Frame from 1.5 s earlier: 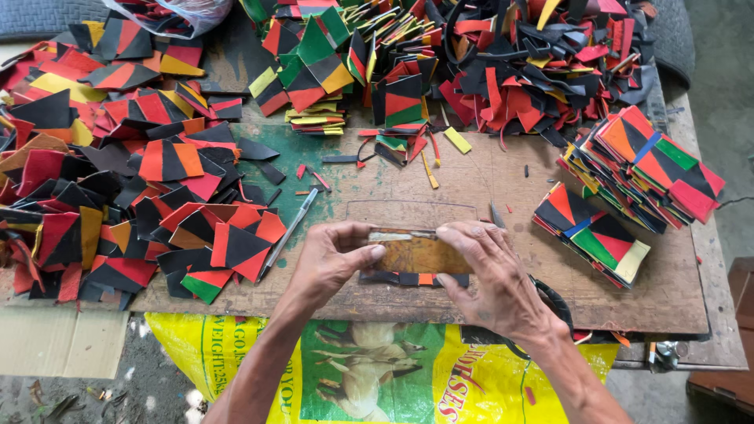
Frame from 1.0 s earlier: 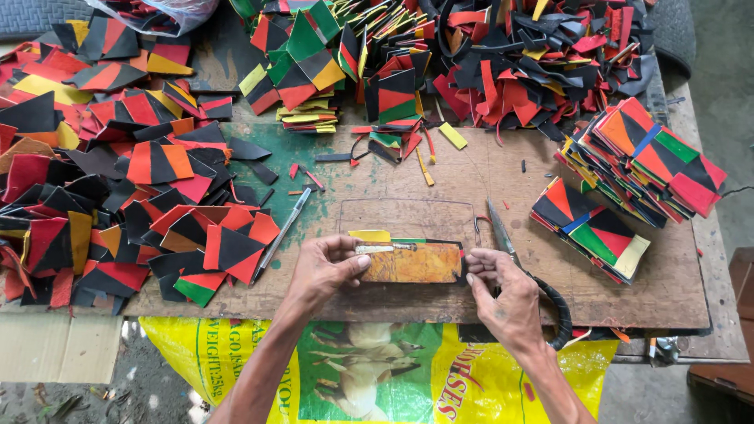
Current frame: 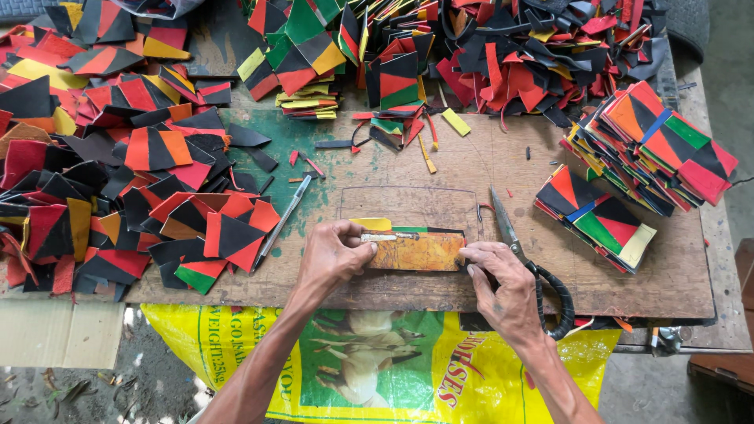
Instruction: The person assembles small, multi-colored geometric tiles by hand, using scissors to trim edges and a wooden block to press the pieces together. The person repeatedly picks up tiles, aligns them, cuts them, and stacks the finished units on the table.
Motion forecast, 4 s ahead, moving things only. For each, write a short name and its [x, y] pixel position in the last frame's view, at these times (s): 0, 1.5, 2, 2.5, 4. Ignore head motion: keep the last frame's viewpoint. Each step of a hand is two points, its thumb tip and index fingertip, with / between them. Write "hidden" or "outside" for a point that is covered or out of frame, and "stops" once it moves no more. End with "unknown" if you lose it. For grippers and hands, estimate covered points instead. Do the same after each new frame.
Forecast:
left hand: [371, 246]/[368, 236] [334, 232]/[335, 212] [354, 233]/[359, 221] [353, 232]/[357, 218] [351, 260]/[358, 229]
right hand: [473, 269]/[466, 251] [435, 280]/[402, 250] [413, 269]/[391, 251] [413, 269]/[390, 249] [412, 271]/[398, 248]

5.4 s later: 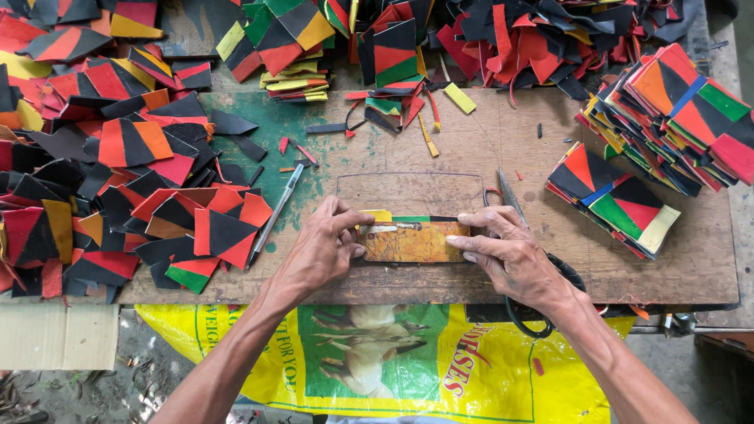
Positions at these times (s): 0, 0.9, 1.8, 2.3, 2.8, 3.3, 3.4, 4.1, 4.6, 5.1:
left hand: [357, 250]/[370, 221] [358, 254]/[370, 223] [350, 220]/[355, 210] [349, 218]/[360, 213] [349, 222]/[359, 214] [356, 219]/[359, 214] [354, 220]/[358, 216] [349, 266]/[345, 232] [340, 268]/[340, 224] [356, 224]/[358, 214]
right hand: [469, 259]/[450, 242] [450, 263]/[430, 239] [401, 261]/[380, 240] [402, 260]/[381, 238] [406, 263]/[381, 241] [405, 269]/[379, 244] [404, 268]/[379, 243] [401, 266]/[379, 244] [392, 276]/[380, 242] [392, 273]/[380, 241]

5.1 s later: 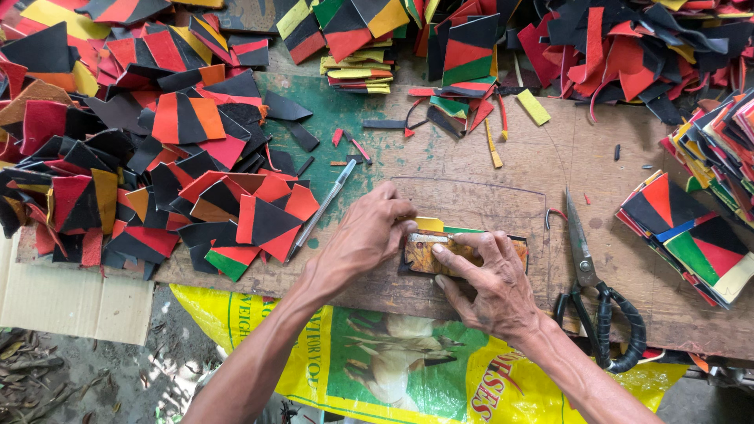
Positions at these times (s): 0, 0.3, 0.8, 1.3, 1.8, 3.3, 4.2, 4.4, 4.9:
clear ballpoint pen: [324, 207] [324, 207] [324, 207] [324, 207] [324, 207] [346, 171] [572, 267] [573, 279] [553, 296]
left hand: [410, 226]/[413, 215] [411, 220]/[411, 216] [387, 234]/[394, 203] [397, 266]/[401, 236] [385, 254]/[399, 234] [354, 203]/[343, 196] [537, 276]/[540, 272] [540, 283]/[542, 278] [511, 276]/[524, 279]
right hand: [444, 282]/[437, 248] [444, 286]/[438, 247] [447, 283]/[440, 250] [480, 268]/[447, 248] [462, 276]/[428, 250] [450, 276]/[448, 241] [412, 258]/[415, 232] [418, 252]/[423, 225] [423, 247]/[426, 232]

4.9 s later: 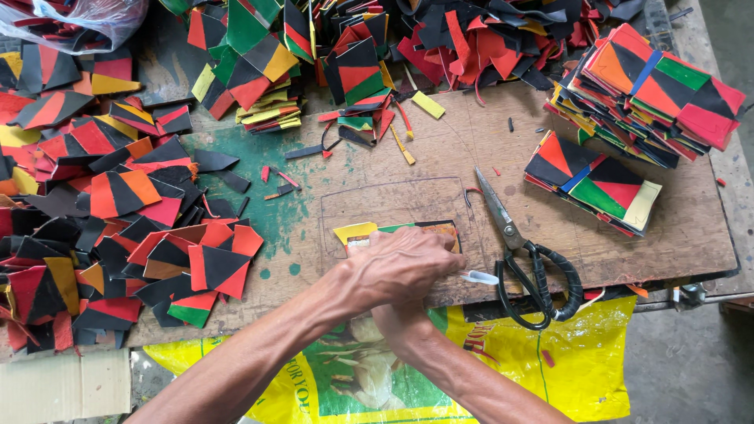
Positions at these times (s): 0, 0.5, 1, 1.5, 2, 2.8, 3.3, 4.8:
clear ballpoint pen: [471, 276] [495, 268] [490, 262] [474, 255] [488, 258] [472, 205] [467, 213] [331, 219]
left hand: [434, 267]/[448, 267] [452, 266]/[461, 266] [447, 262]/[472, 263] [444, 259]/[469, 252] [450, 264]/[467, 260] [457, 221]/[468, 213] [450, 227]/[459, 216] [357, 233]/[356, 221]
right hand: [359, 261]/[363, 249] [360, 263]/[369, 248] [360, 269]/[368, 250] [360, 274]/[367, 252] [362, 277]/[366, 251] [380, 276]/[378, 247] [389, 283]/[386, 258] [402, 285]/[370, 251]

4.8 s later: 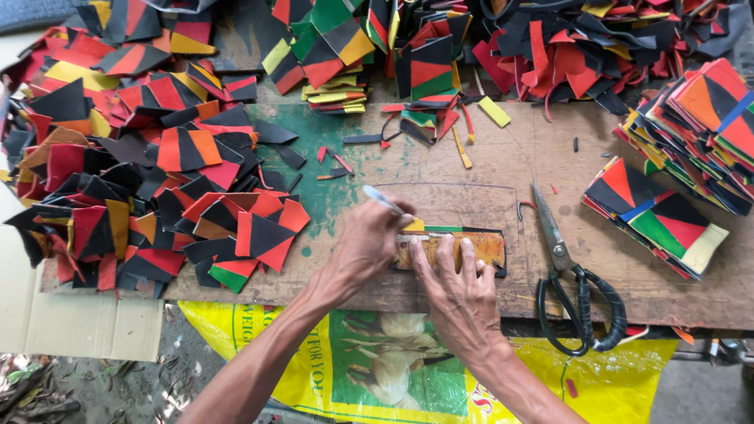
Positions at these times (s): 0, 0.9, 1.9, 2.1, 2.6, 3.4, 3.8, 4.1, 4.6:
clear ballpoint pen: [385, 203] [383, 215] [370, 259] [371, 251] [364, 246] [372, 256] [378, 262] [371, 270] [374, 268]
left hand: [408, 221]/[409, 209] [389, 228]/[395, 219] [387, 246]/[390, 233] [386, 249]/[389, 234] [383, 250]/[387, 241] [388, 263]/[389, 253] [392, 265]/[394, 255] [387, 269]/[397, 255] [386, 274]/[395, 259]

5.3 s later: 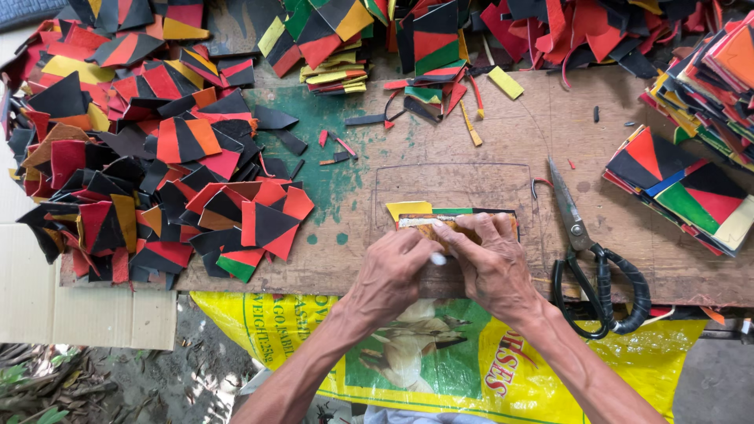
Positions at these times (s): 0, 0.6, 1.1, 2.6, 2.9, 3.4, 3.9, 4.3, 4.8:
orange-brown rectangular template block: [457, 234] [456, 235] [455, 235] [448, 234] [450, 230] [474, 212] [528, 107] stops
clear ballpoint pen: [435, 257] [428, 253] [458, 263] [529, 292] [369, 189] [267, 230] [269, 247] stops
black-handled scissors: [577, 233] [577, 233] [577, 233] [577, 233] [577, 233] [577, 233] [577, 233] [577, 233] [670, 322]
yellow, red and black patchwork tile: [409, 208] [409, 208] [409, 208] [409, 208] [409, 208] [409, 208] [409, 208] [425, 227] [392, 222]
left hand: [419, 268]/[435, 248] [414, 265]/[434, 248] [448, 280]/[456, 254] [499, 278]/[522, 260] [371, 234]/[367, 232] [322, 238]/[304, 246] [316, 258]/[310, 250] [420, 237]/[393, 203] [376, 222]/[345, 187]
right hand: [460, 251]/[437, 225] [465, 247]/[448, 230] [479, 248]/[453, 223] [493, 223]/[468, 208] [471, 250]/[460, 218] [478, 224]/[478, 207] [601, 272]/[608, 256] [610, 308]/[641, 276] [619, 366]/[617, 330]

